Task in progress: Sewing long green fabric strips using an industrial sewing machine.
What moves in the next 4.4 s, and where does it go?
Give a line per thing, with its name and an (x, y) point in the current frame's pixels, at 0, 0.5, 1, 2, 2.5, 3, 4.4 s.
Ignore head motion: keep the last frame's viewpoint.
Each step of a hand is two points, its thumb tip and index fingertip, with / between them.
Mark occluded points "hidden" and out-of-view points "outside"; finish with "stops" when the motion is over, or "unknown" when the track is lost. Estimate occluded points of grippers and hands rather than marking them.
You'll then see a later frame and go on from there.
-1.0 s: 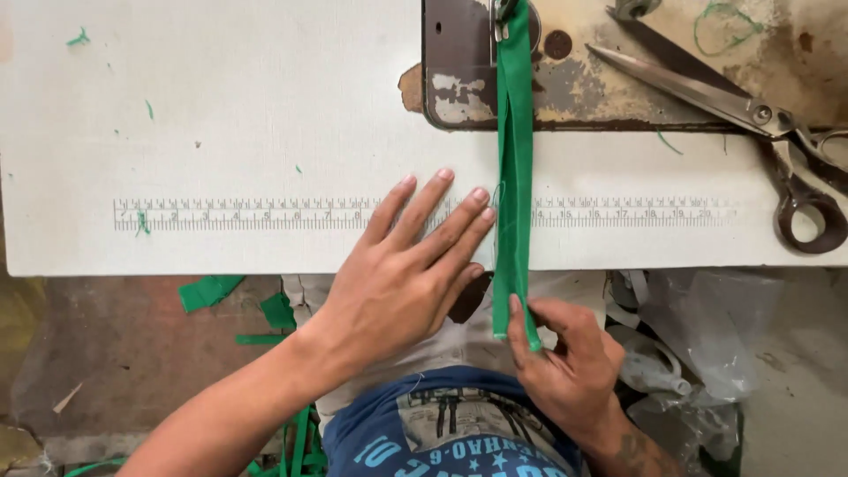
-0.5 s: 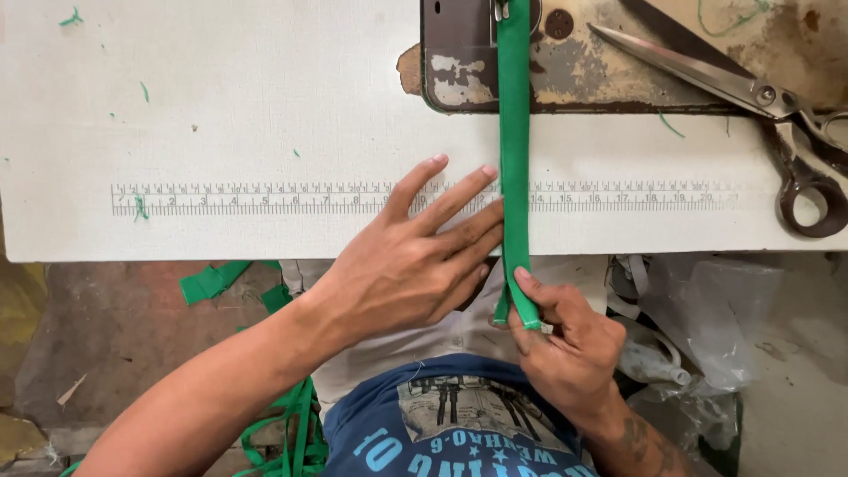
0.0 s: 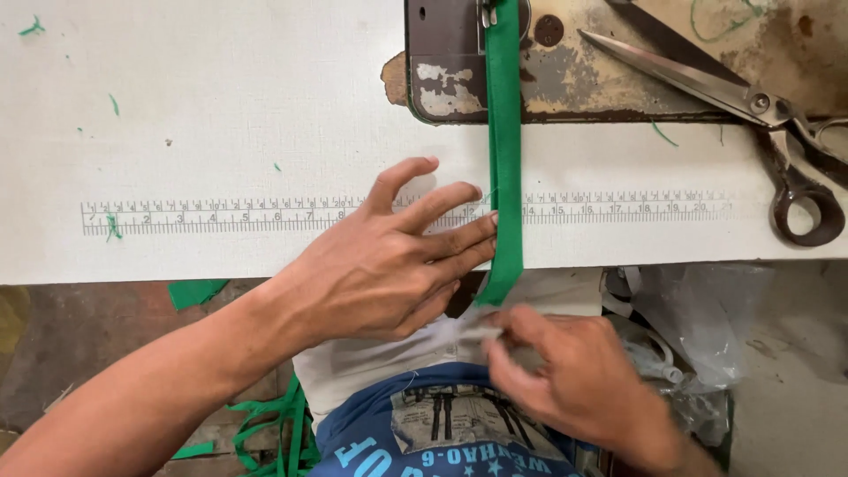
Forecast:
long folded green fabric strip: (505, 156) (510, 168) (511, 165) (505, 120) stops
left hand: (465, 289)/(497, 246) (464, 285)/(499, 244) (494, 173)/(521, 105) (475, 214)/(493, 142) (498, 258)/(505, 191) (488, 151)/(484, 116) (476, 229)/(487, 182)
right hand: (499, 335)/(496, 307) (491, 200)/(490, 121) (488, 236)/(495, 160) (498, 296)/(521, 188) (519, 244)/(522, 236) (527, 249)/(539, 249) (516, 245)/(528, 247)

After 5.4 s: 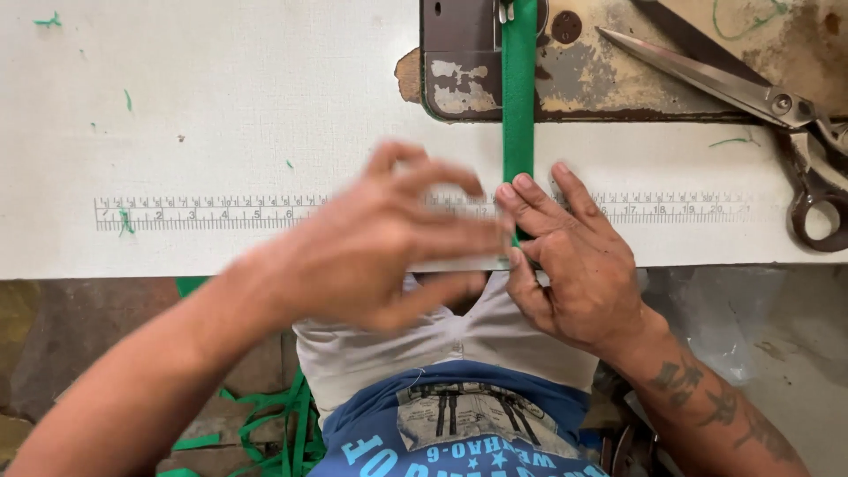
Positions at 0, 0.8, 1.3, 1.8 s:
long folded green fabric strip: (518, 130) (519, 94) stops
left hand: (478, 281)/(507, 253) (501, 147)/(524, 81) (491, 134)/(519, 83) (494, 144)/(513, 95)
right hand: (512, 253)/(516, 251) (505, 206)/(520, 210) (523, 196)/(537, 153) (518, 180)/(520, 172)

